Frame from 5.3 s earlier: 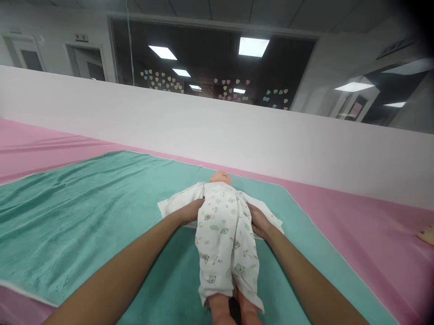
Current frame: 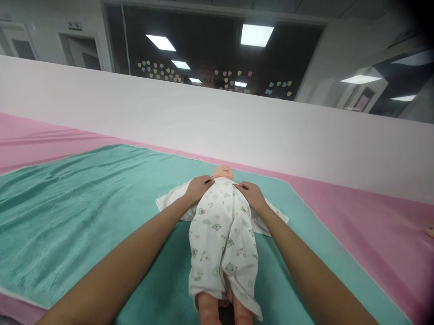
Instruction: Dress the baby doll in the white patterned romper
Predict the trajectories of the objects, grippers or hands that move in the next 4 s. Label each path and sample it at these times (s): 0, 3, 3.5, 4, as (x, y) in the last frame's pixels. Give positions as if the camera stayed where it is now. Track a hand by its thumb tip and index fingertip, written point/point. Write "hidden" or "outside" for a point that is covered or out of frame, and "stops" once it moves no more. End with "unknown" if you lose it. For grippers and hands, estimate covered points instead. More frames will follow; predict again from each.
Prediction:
white patterned pants: (223, 244) (229, 249) (233, 250) (225, 238)
left hand: (214, 181)/(215, 186) (212, 196)/(214, 194) (215, 194)/(216, 195) (207, 195)/(204, 198)
right hand: (236, 186)/(238, 194) (242, 197)/(237, 201) unknown

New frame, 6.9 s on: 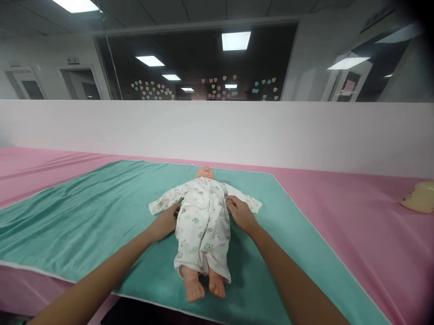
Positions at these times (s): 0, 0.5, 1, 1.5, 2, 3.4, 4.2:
white patterned romper top: (204, 191) (201, 192) (204, 195) (200, 196) (191, 196) (185, 198) (186, 197)
left hand: (183, 215)/(184, 207) (180, 204)/(181, 203) (175, 221)/(178, 218) (195, 186)/(198, 180) (203, 196)/(209, 189) (195, 189)/(199, 195) (195, 188)/(199, 191)
right hand: (229, 202)/(224, 199) (211, 212)/(213, 202) unknown

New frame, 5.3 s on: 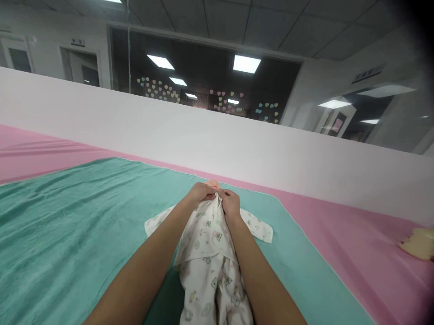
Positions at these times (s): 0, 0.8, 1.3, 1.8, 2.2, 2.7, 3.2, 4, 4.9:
right hand: (221, 190)/(218, 193) (221, 193)/(219, 197) (217, 196)/(213, 197) (218, 199)/(221, 196) (220, 200)/(221, 197) (219, 199)/(221, 197) (218, 199)/(221, 198) (219, 202)/(215, 199) (220, 213)/(223, 215)

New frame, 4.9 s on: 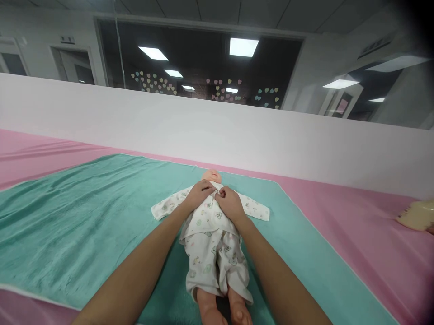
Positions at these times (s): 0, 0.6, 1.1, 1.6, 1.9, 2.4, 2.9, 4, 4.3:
right hand: (218, 195)/(221, 197) (223, 192)/(221, 192) (223, 192)/(222, 193) (222, 193)/(221, 192) (222, 193)/(222, 192) (221, 192)/(220, 192) (218, 194)/(216, 196) (221, 203)/(222, 204) (224, 203)/(222, 203)

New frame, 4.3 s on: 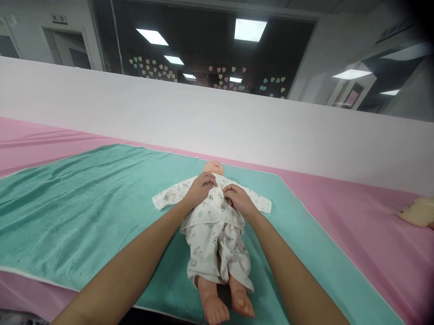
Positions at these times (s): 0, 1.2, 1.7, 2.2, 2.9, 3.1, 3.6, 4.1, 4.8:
left hand: (212, 184)/(218, 187) (220, 191)/(219, 190) (219, 189)/(219, 189) (221, 191)/(220, 189) (215, 194)/(218, 188) (217, 191)/(220, 188) (216, 193)/(218, 188) (217, 191)/(219, 190) (200, 181)/(205, 178)
right hand: (226, 194)/(224, 194) (227, 197)/(225, 200) (227, 193)/(225, 196) (221, 197)/(219, 200) (217, 200)/(219, 204) (217, 200)/(219, 204) (217, 201)/(219, 204) (220, 198)/(219, 202) (222, 199)/(226, 212)

